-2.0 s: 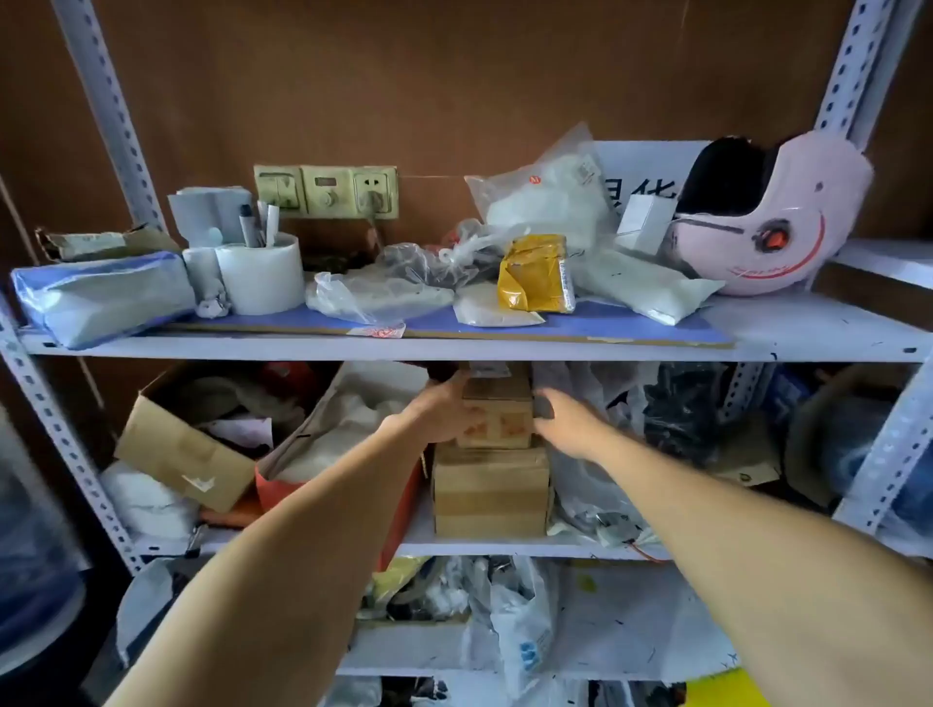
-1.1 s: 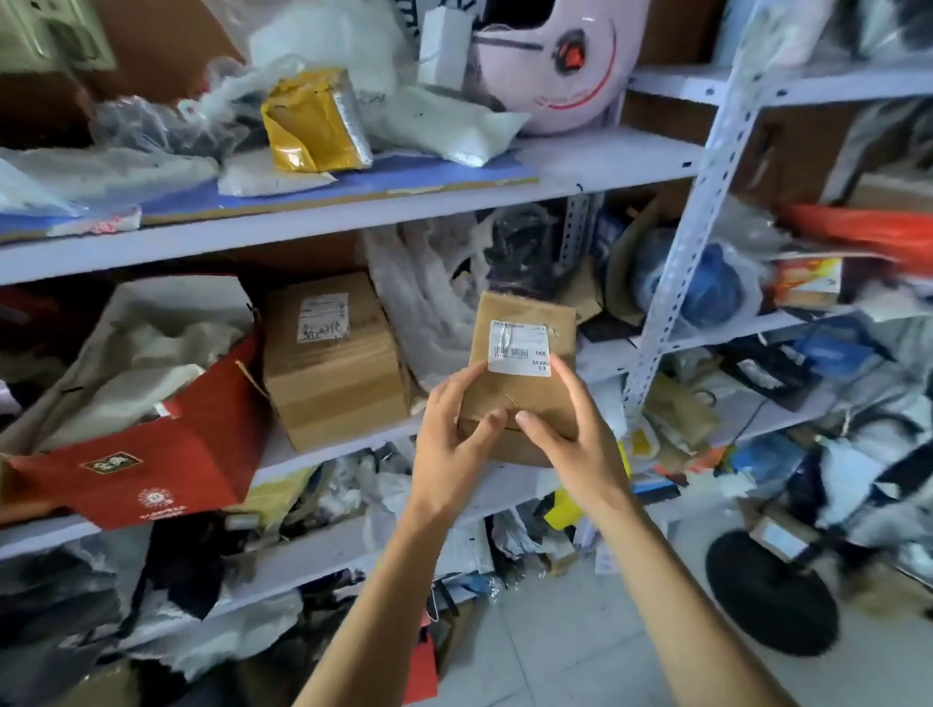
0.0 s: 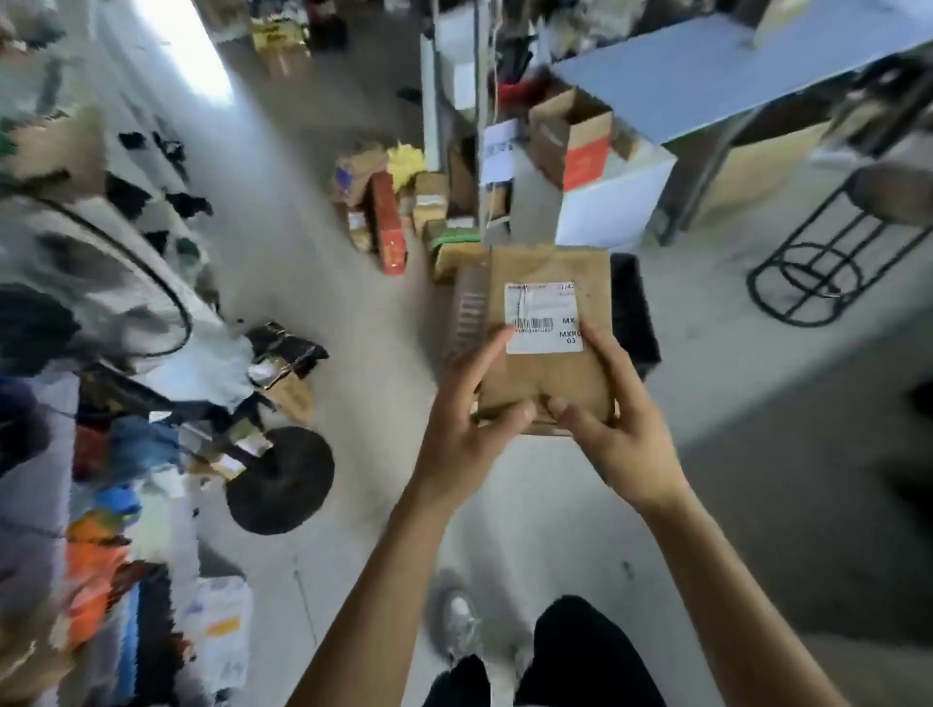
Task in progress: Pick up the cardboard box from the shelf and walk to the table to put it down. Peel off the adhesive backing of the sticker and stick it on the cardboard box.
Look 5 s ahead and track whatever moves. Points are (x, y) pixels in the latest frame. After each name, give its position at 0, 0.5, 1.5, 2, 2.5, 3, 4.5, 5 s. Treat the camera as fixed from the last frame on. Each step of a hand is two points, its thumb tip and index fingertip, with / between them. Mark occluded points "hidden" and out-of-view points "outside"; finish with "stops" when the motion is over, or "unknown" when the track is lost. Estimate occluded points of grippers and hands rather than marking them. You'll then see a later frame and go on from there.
small sealed cardboard box with white label: (547, 338) (920, 253) outside outside outside outside (760, 44) (756, 45)
left hand: (528, 404)/(515, 325) (859, 305)/(895, 236) outside outside outside outside (779, 51)/(769, 33) (765, 44)/(758, 34)
right hand: (550, 401)/(576, 323) (898, 300)/outside outside outside outside outside (782, 42)/(766, 27) (785, 44)/(771, 28)

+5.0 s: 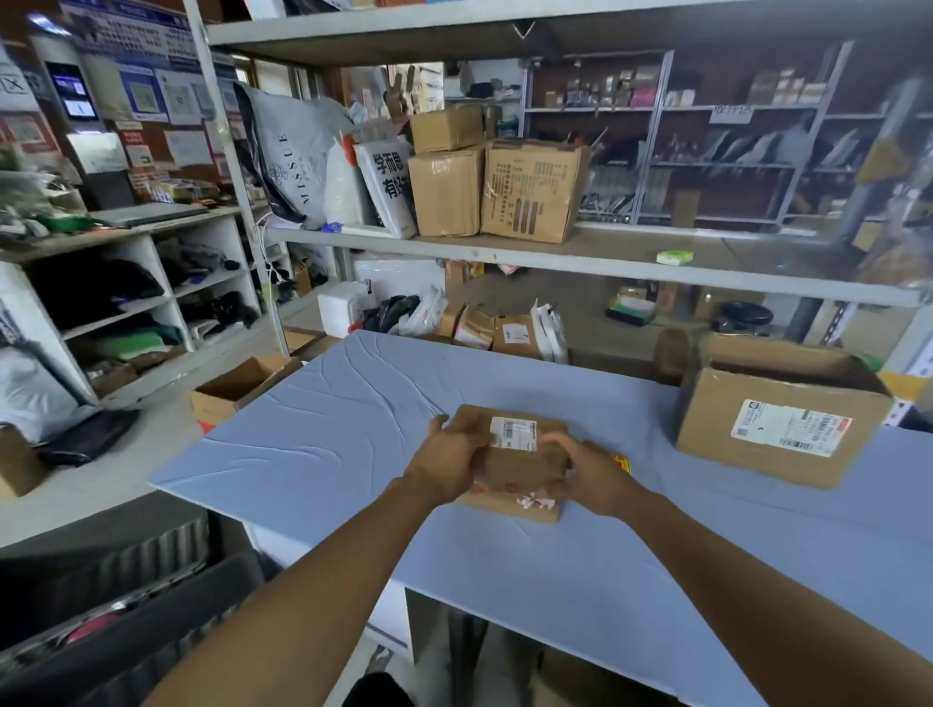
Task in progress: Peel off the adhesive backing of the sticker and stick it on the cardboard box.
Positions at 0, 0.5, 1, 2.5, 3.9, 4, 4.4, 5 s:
small sealed cardboard box with white label: (509, 461) (485, 444) stops
yellow and red fragile sticker: hidden (614, 463) (612, 460) (517, 531) stops
left hand: (476, 466)/(494, 438) (629, 521)/(640, 502) (602, 471)/(594, 447) (509, 516)/(508, 510) (519, 535)/(520, 532) (519, 535)/(521, 531) (520, 534)/(518, 533) (519, 538)/(516, 539)
right hand: (538, 500)/(536, 446) (638, 507)/(641, 485) (614, 458)/(639, 472) (530, 525)/(529, 531) (536, 530)/(526, 527) (536, 530)/(526, 528) stops

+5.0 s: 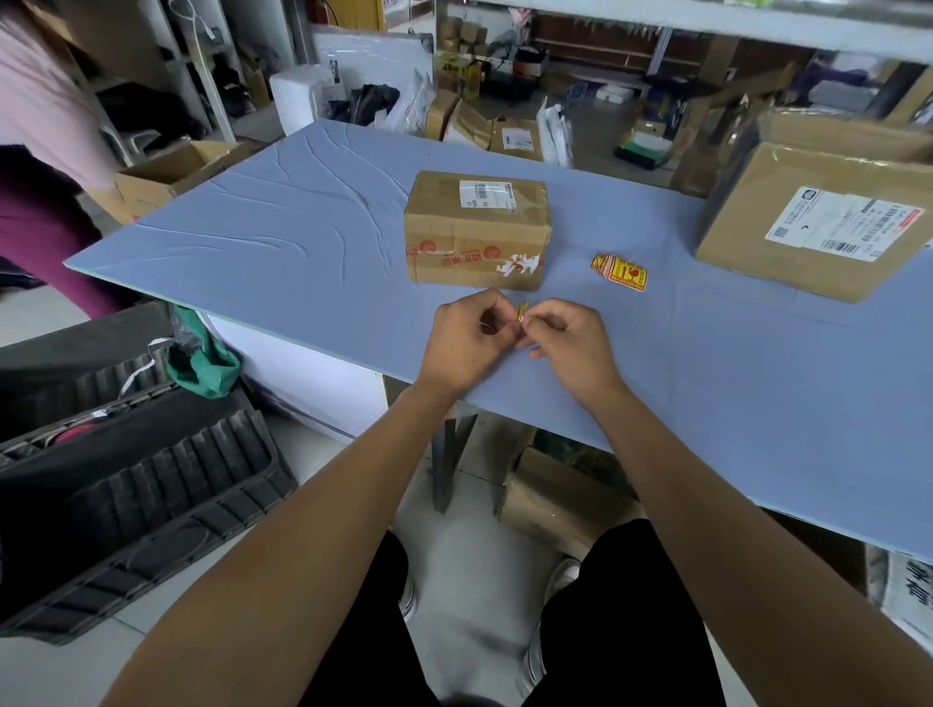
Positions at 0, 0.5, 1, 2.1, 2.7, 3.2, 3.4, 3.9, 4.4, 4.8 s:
yellow and red fragile sticker: (520, 313) (518, 321) (510, 298) (514, 310) (521, 269) (523, 258) stops
white sticker backing paper: hidden hidden (578, 310) (562, 292) (562, 292) (562, 292) (562, 292) (562, 292) hidden hidden
left hand: (514, 326)/(510, 327) (510, 320)/(513, 323) (477, 294)/(484, 299) (497, 310)/(496, 298) (501, 266)/(482, 247) (503, 248)/(486, 242) (502, 246)/(487, 240) (507, 237)/(462, 231) (514, 264)/(465, 205) (516, 258)/(464, 206)
right hand: (531, 321)/(518, 324) (529, 324)/(517, 327) (608, 319)/(598, 329) (537, 317)/(533, 327) (534, 264)/(537, 274) (535, 255)/(551, 273) (528, 253)/(551, 213) (529, 242)/(549, 225) (521, 277)/(545, 225) (517, 261)/(546, 227)

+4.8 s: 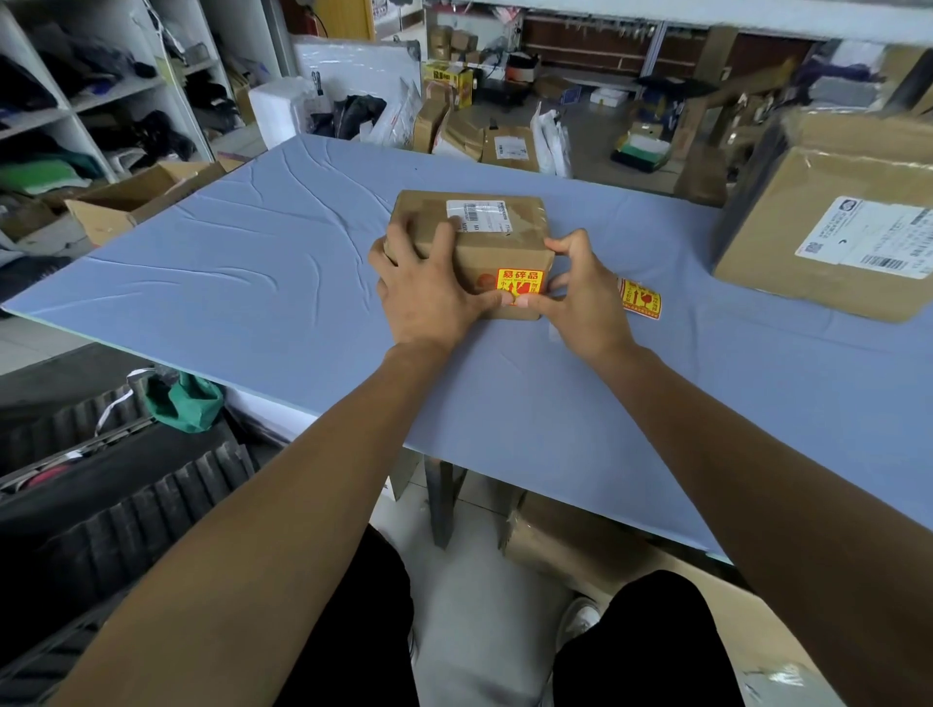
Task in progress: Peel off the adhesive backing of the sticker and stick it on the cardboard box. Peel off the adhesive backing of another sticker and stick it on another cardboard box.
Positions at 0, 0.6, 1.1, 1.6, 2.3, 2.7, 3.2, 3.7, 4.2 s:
white sticker backing paper: hidden hidden (583, 372) (587, 395) (587, 405) (591, 400) (607, 393) outside hidden
left hand: (513, 289)/(451, 231) (494, 312)/(457, 221) (566, 372)/(570, 368) (558, 367)/(562, 371) (573, 382)/(584, 386) (582, 391)/(586, 389) (586, 378)/(597, 381) (838, 195)/(846, 203) (858, 104)/(865, 117)
right hand: (514, 292)/(546, 252) (550, 311)/(555, 244) (591, 372)/(582, 368) (578, 388)/(582, 360) (584, 390)/(582, 388) (587, 385)/(590, 390) (601, 384)/(605, 387) outside/(914, 221) outside

